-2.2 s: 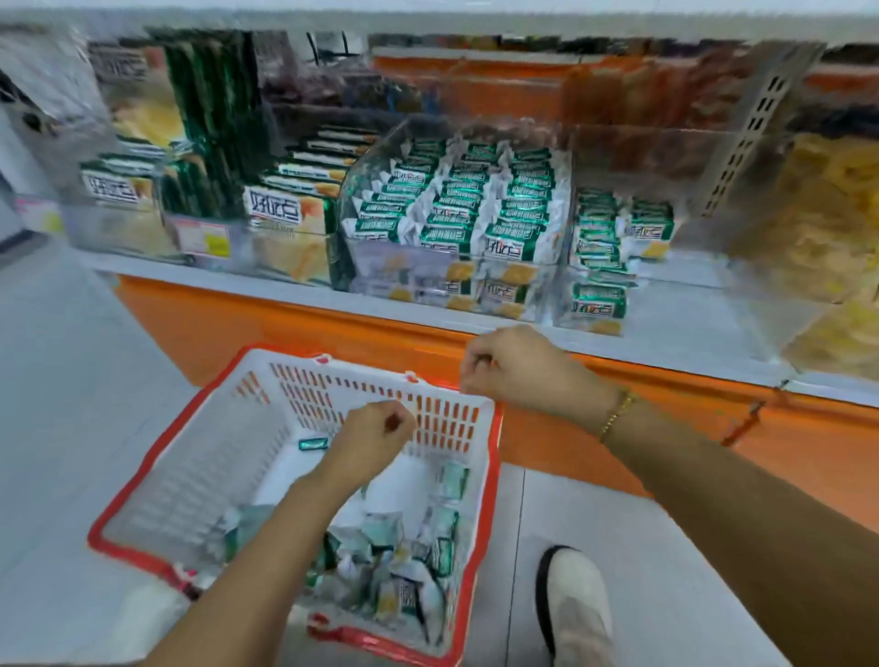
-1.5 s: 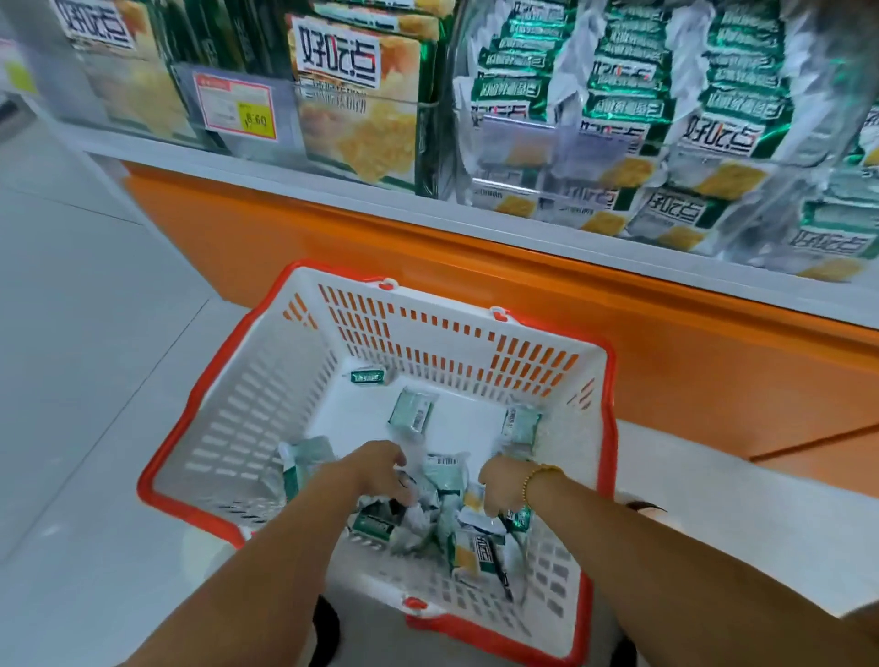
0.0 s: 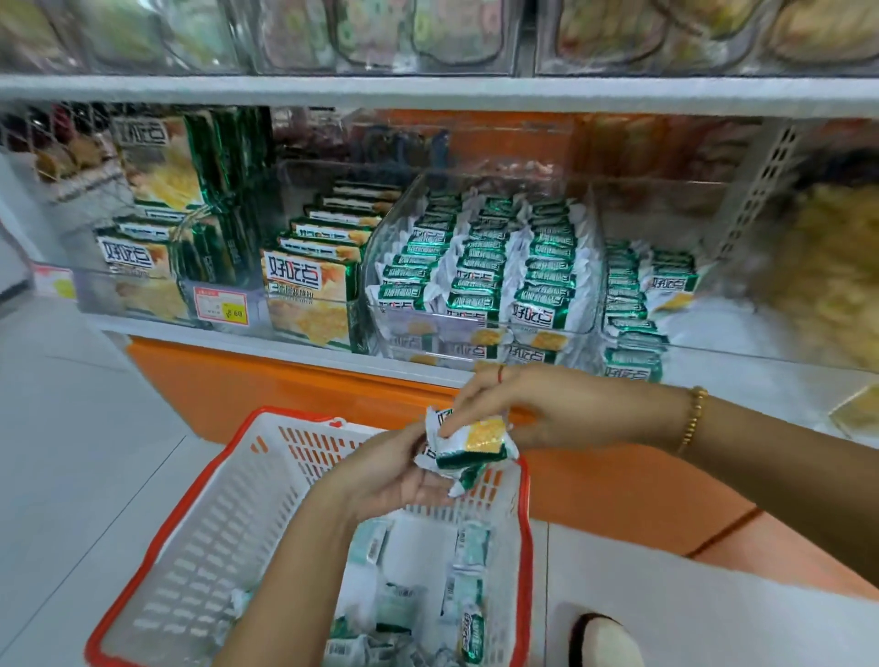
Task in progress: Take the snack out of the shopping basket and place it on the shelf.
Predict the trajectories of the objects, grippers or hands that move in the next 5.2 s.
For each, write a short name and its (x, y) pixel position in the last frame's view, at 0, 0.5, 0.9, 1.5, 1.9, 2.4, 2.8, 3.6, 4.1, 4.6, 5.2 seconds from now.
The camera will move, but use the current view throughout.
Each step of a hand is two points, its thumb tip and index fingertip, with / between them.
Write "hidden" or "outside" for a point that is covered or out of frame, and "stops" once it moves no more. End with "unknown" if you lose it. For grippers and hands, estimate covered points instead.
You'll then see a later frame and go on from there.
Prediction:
green-white snack packet: (452, 470) (569, 436) hidden hidden hidden hidden hidden hidden hidden hidden hidden
green-white snack packet: (471, 437) (580, 400) (722, 241) (673, 301) (680, 305) stops
green-white snack packet: (368, 540) (368, 540) hidden hidden hidden hidden (365, 541) (370, 530) (376, 487) (395, 489) (491, 403)
green-white snack packet: (396, 607) (396, 607) (396, 607) (396, 607) (396, 607) (396, 607) (396, 607) (413, 534) (392, 481) (413, 476) (537, 415)
left hand: (443, 407)/(473, 441) (576, 419)/(584, 394) (709, 266)/(666, 215) (712, 370)/(679, 330) (707, 351)/(700, 320) (387, 533)/(381, 504) (356, 563)/(346, 526) (365, 535)/(361, 545) (380, 505)/(398, 466) (352, 427)/(438, 450) (563, 455)/(547, 411)
right hand: (508, 425)/(434, 428) (590, 350)/(548, 327) (713, 272)/(698, 222) (679, 324)/(670, 279) (698, 270)/(715, 265) (442, 509)/(437, 484) (403, 596)/(410, 554) (407, 548)/(418, 529) (380, 492)/(374, 451) (402, 493)/(392, 413) (515, 422)/(528, 389)

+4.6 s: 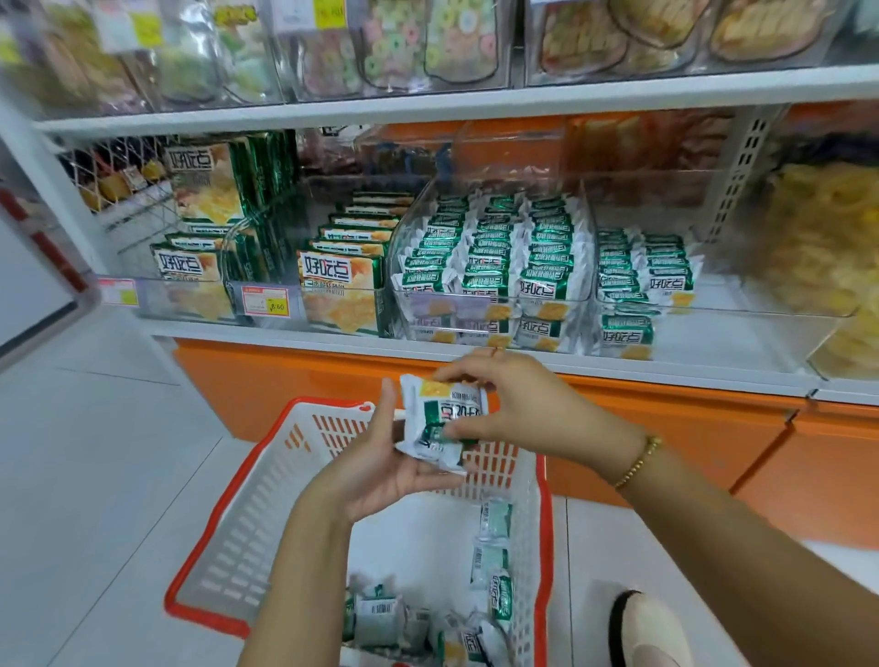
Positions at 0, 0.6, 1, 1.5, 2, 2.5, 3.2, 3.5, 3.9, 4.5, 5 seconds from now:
green-white snack packet: (429, 437) (510, 354) (606, 294) (717, 223) (675, 281) hidden hidden hidden hidden hidden hidden
green-white snack packet: (445, 415) (543, 355) (638, 317) (725, 244) (681, 301) (675, 286) stops
green-white snack packet: (376, 619) (376, 619) (376, 619) (376, 619) (376, 619) (376, 619) (376, 619) (384, 623) (385, 528) (473, 436) (491, 425)
green-white snack packet: (501, 595) (501, 595) (501, 595) (501, 595) (501, 595) (501, 595) (501, 595) (494, 598) (477, 549) (519, 441) (544, 442)
left hand: (393, 379)/(463, 401) (567, 384)/(552, 353) (632, 330)/(599, 259) (697, 283)/(672, 243) (684, 324)/(658, 300) (552, 335)/(533, 362) (370, 615)/(367, 605) (369, 632)/(357, 623) (371, 544)/(384, 517) (459, 446)/(464, 429) (499, 429)/(507, 420)
right hand: (438, 427)/(424, 367) (527, 359)/(536, 339) (642, 343)/(605, 257) (712, 269)/(718, 217) (670, 315)/(686, 274) (631, 306)/(663, 308) (474, 566)/(489, 557) (487, 580)/(489, 567) (485, 522)/(478, 523) (521, 423)/(516, 422) (535, 411)/(535, 413)

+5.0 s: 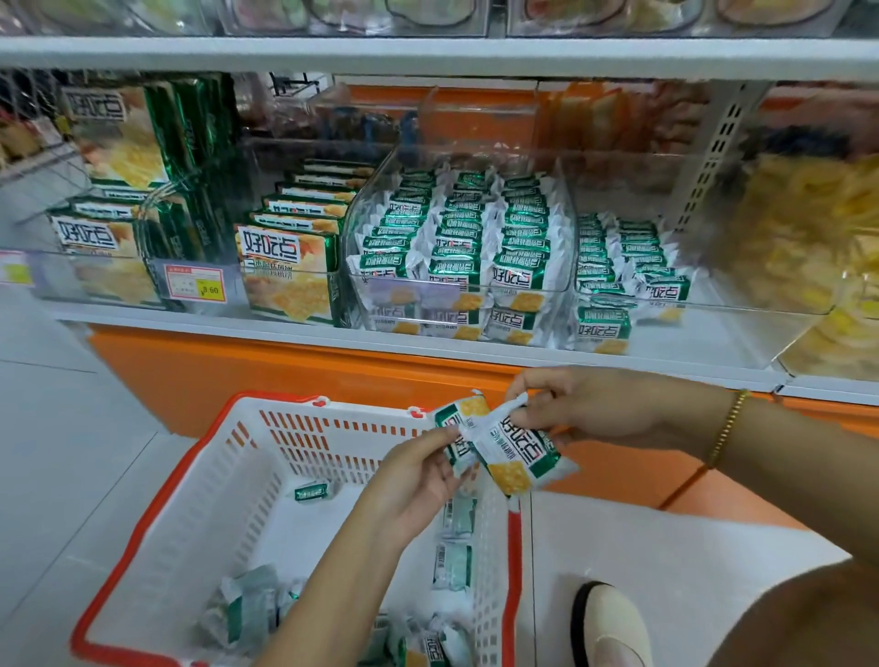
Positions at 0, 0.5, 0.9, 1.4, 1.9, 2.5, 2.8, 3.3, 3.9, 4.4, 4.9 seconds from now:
green-white snack packet: (460, 429) (530, 464) (586, 373) (685, 203) (668, 288) hidden hidden hidden hidden hidden hidden
green-white snack packet: (519, 451) (596, 453) (628, 381) (719, 225) (672, 312) (660, 331) stops
green-white snack packet: (362, 635) (362, 635) (362, 635) (362, 635) (362, 635) (362, 635) (362, 635) (359, 642) (375, 532) (444, 405) (583, 331)
green-white snack packet: (455, 654) (455, 654) (455, 654) (455, 654) (455, 654) (455, 654) (455, 654) (455, 655) (433, 554) (566, 352) (731, 240)
left hand: (469, 434)/(477, 423) (526, 387)/(555, 443) (628, 393)/(602, 390) (681, 226)/(629, 205) (658, 333)/(638, 309) (583, 320)/(583, 323) (401, 429)/(394, 441) (367, 643)/(341, 640) (364, 526)/(354, 537) (421, 396)/(433, 391) (559, 321)/(577, 303)
right hand: (510, 418)/(510, 419) (542, 429)/(552, 438) (603, 381)/(558, 342) (697, 263)/(695, 207) (681, 312)/(674, 293) (652, 273)/(661, 263) (452, 441)/(462, 437) (432, 641)/(435, 631) (440, 550)/(432, 541) (564, 349)/(519, 328) (730, 261)/(721, 219)

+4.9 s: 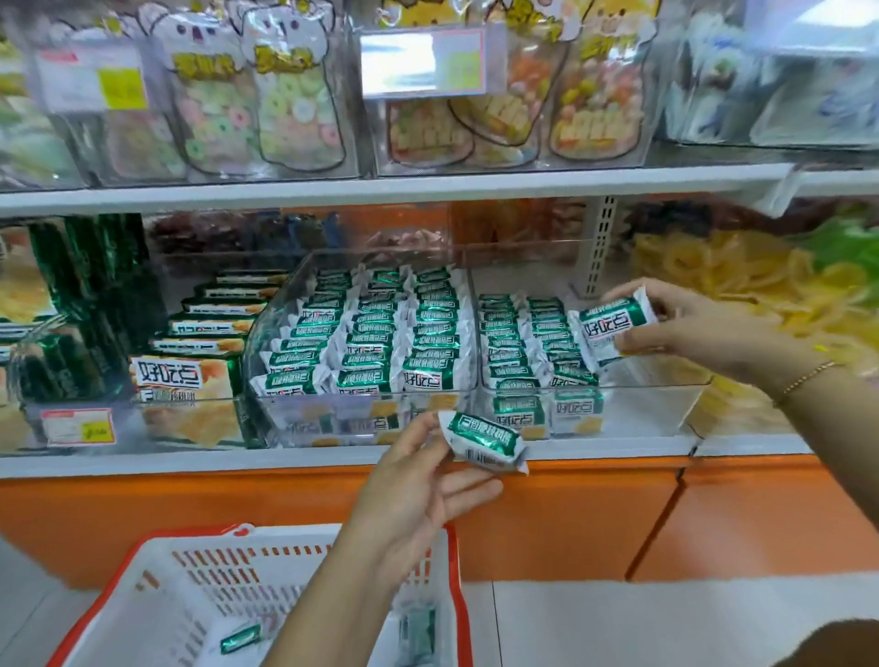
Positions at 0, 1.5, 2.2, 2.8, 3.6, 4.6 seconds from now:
green-white snack packet: (483, 441) (564, 330) (560, 325) (560, 325) (560, 325) (564, 312)
green-white snack packet: (611, 327) (612, 400) (618, 398) (591, 409) (578, 415) (583, 413)
left hand: (462, 431)/(477, 411) (552, 337)/(556, 318) (561, 383)/(559, 381) (579, 376)/(566, 375) (567, 398)/(563, 385) (573, 322)/(544, 303)
right hand: (613, 348)/(598, 310) (585, 383)/(616, 383) (622, 387)/(624, 382) (588, 393)/(611, 384) (573, 391)/(598, 380) (562, 297)/(568, 287)

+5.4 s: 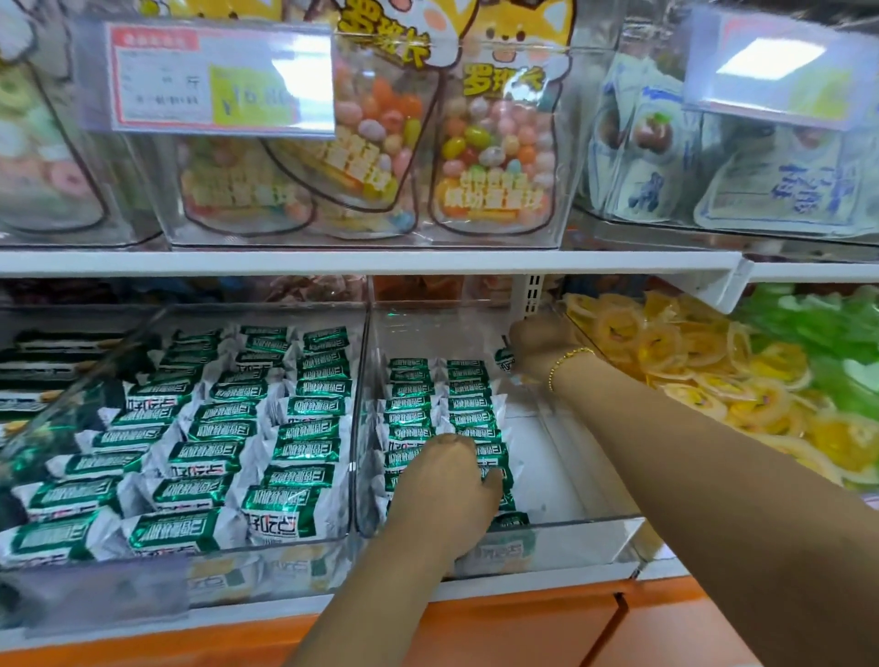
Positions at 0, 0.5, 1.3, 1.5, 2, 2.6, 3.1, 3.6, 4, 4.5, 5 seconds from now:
green-white snack packet: (507, 358) (506, 368) (503, 382) (503, 382) (503, 382) (503, 382) (503, 382) (503, 382) (503, 382) (503, 382) hidden
green-white snack packet: hidden hidden hidden hidden hidden outside outside outside outside outside (315, 489)
green-white snack packet: hidden hidden hidden hidden outside outside outside outside outside outside (316, 517)
left hand: (498, 456)/(474, 450) (486, 438)/(466, 430) (488, 446)/(478, 486) outside outside outside outside outside outside outside (339, 505)/(355, 480)
right hand: (518, 361)/(522, 349) (527, 355)/(518, 349) (498, 363)/(515, 369) (401, 537)/(441, 534) outside outside outside outside outside outside (308, 562)/(332, 459)

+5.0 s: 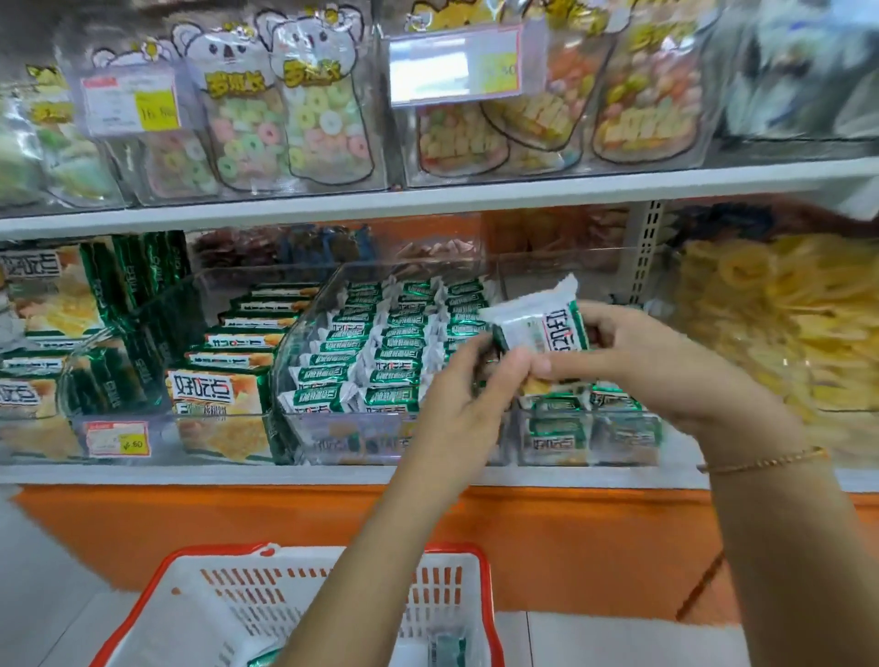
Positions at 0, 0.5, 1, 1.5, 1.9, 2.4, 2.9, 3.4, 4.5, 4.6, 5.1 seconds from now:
green-white snack packet: (511, 344) (645, 308) hidden hidden hidden hidden hidden hidden hidden hidden hidden
green-white snack packet: (540, 330) (656, 326) (628, 338) (627, 333) (638, 339) stops
green-white snack packet: (265, 657) (265, 657) (265, 657) (265, 657) (265, 657) (265, 657) (275, 662) outside (333, 571) (347, 576) (475, 412)
green-white snack packet: (448, 649) (448, 649) (448, 649) (448, 649) (448, 649) (442, 649) (437, 649) (428, 650) (378, 590) (393, 592) (511, 428)
left hand: (536, 344)/(529, 351) (636, 397)/(592, 397) (632, 389)/(590, 421) (634, 393)/(600, 391) (459, 494)/(442, 533) outside/(251, 643) outside/(268, 646) outside (349, 611)/(357, 571) (368, 602)/(379, 560) (503, 439)/(467, 393)
right hand: (523, 372)/(514, 334) (665, 340)/(676, 319) (641, 334)/(633, 322) (644, 334)/(617, 310) (511, 417)/(543, 423) outside/(398, 627) (405, 664)/outside outside/(446, 658) (376, 625)/(360, 552) (387, 628)/(367, 560) (503, 452)/(480, 386)

